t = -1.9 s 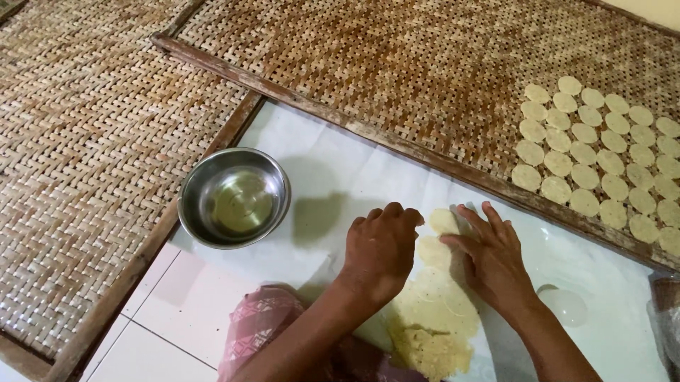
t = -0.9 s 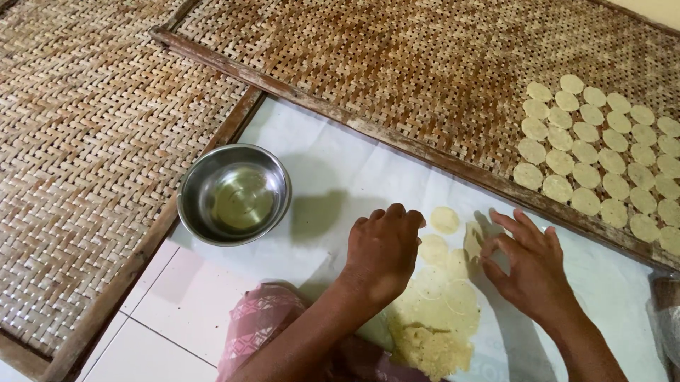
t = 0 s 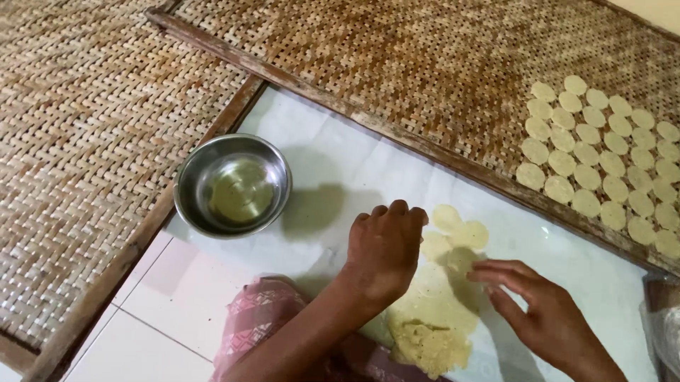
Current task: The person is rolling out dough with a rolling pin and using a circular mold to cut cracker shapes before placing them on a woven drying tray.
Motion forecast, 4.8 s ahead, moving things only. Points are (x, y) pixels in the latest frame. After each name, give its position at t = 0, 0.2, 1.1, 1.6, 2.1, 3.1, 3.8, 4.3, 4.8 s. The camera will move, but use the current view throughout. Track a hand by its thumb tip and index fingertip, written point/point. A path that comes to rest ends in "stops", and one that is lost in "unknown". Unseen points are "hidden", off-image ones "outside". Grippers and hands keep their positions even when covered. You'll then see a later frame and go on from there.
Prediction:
right hand: (489, 296)/(471, 279) (474, 251)/(454, 229) (449, 254)/(452, 248) (464, 247)/(456, 235) (454, 252)/(447, 237) (464, 253)/(453, 239) (455, 247)/(452, 235) (435, 359)/(430, 354) (468, 328)/(453, 321)

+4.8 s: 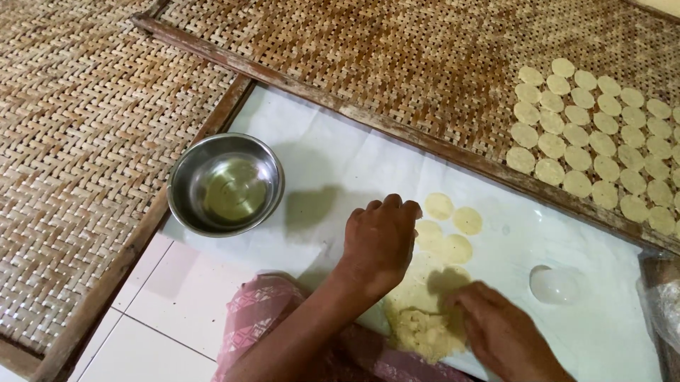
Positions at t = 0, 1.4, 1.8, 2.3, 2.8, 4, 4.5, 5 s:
sheet of yellow dough with a lumpy end: (425, 317) (425, 317) (425, 317) (425, 317) (425, 317) (425, 317) (415, 327) (408, 312)
left hand: (411, 229)/(411, 217) (406, 236)/(409, 227) (404, 234)/(404, 232) (407, 235)/(408, 232) (403, 234)/(406, 223) (411, 238)/(410, 231) (411, 243)/(404, 240) (390, 244)/(399, 240)
right hand: (463, 316)/(449, 311) (454, 271)/(455, 262) (481, 301)/(465, 300) (443, 334)/(437, 318) (484, 325)/(471, 313) (482, 339)/(468, 331) (430, 374)/(422, 324) (431, 327)/(416, 303)

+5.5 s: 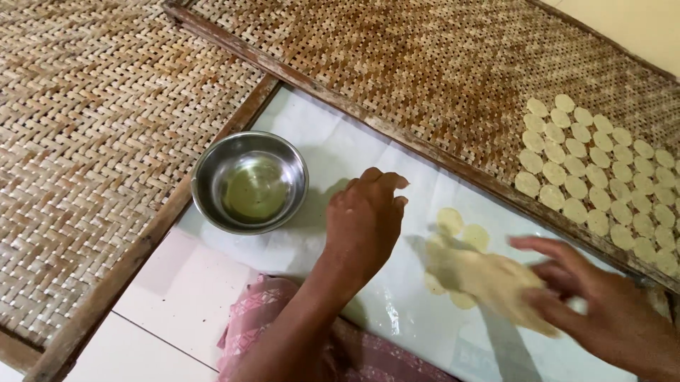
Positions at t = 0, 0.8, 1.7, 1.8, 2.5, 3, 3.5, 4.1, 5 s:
sheet of yellow dough with a lumpy end: (504, 289) (499, 316) (499, 316) (499, 316) (499, 316) (499, 316) (499, 316) (499, 316) hidden
round dough cracker: (475, 238) (475, 238) (475, 238) (475, 238) (475, 238) (475, 238) (471, 228) (484, 227) (545, 56)
left hand: (394, 203)/(400, 186) (396, 220)/(395, 210) (390, 214)/(401, 209) (404, 222)/(397, 216) (400, 204)/(403, 211) (402, 197)/(384, 209) (396, 203)/(381, 206) (395, 202)/(385, 203) unknown
right hand: (531, 295)/(516, 244) (559, 329)/(545, 317) (537, 327)/(535, 316) (561, 321)/(551, 322) (511, 245)/(501, 242) (493, 244)/(485, 241) (463, 238)/(471, 241) (503, 228)/(495, 224) (571, 47)/(564, 48)

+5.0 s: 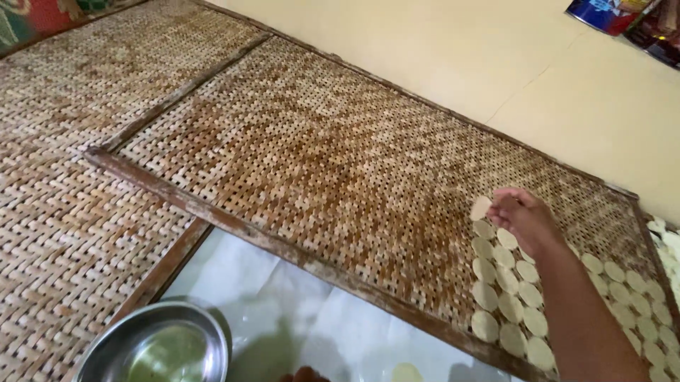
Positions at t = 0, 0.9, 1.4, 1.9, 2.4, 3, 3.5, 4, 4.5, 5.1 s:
round dough cracker: (406, 374) (406, 374) (406, 374) (406, 374) (402, 380) (402, 378) (398, 376) (414, 374) (442, 365) (434, 299)
right hand: (504, 198)/(498, 195) (505, 207)/(501, 201) (501, 214)/(496, 209) (511, 239)/(504, 213) outside outside/(399, 366) outside/(394, 370) outside/(423, 355) (459, 371)/(455, 345) (461, 301)/(457, 281)

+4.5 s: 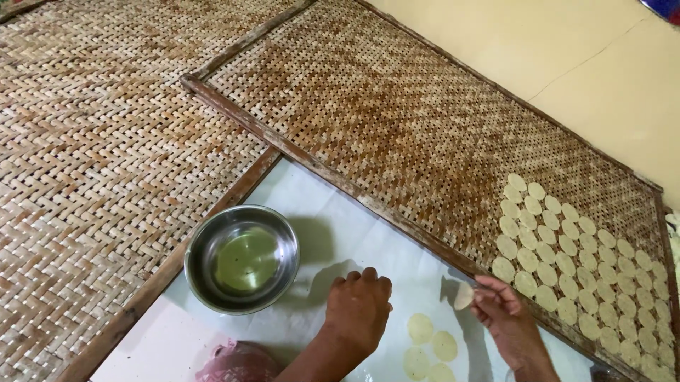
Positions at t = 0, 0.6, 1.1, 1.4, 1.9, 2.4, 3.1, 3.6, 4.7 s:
round dough cracker: (463, 296) (467, 240) (481, 253) stops
round dough cracker: (444, 346) (444, 346) (444, 346) (444, 346) (444, 346) (444, 346) (448, 344) (472, 343) (490, 234)
right hand: (480, 299)/(478, 281) (494, 241)/(490, 228) (507, 257)/(503, 246) (505, 261)/(502, 247) (510, 273)/(503, 244) (456, 349)/(456, 325) (453, 352)/(466, 307) (496, 339)/(492, 312) (515, 241)/(520, 223)

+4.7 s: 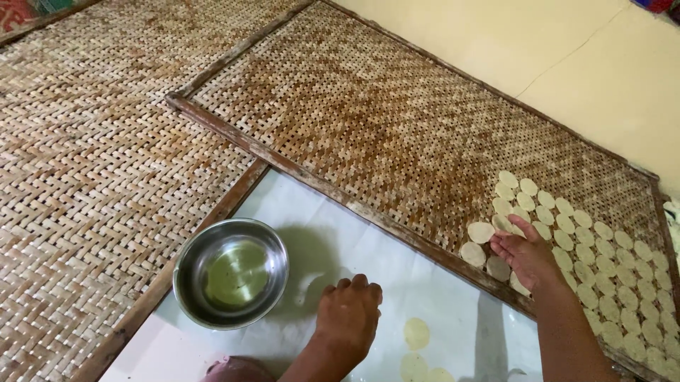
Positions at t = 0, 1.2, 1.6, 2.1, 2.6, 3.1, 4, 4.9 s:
round dough cracker: (440, 377) (440, 377) outside outside (511, 303) (469, 200) (483, 213) (484, 212)
left hand: (371, 314)/(369, 302) (374, 309)/(365, 309) (384, 319)/(372, 319) (380, 319)/(375, 312) (377, 308)/(376, 300) (376, 309)/(369, 295) (375, 314)/(369, 299) (374, 299)/(372, 296)
right hand: (505, 237)/(510, 219) (525, 287)/(526, 263) outside/(444, 373) outside/(469, 343) (539, 296)/(532, 273) (490, 203)/(493, 186) (508, 220)/(500, 197) (441, 324)/(439, 296)

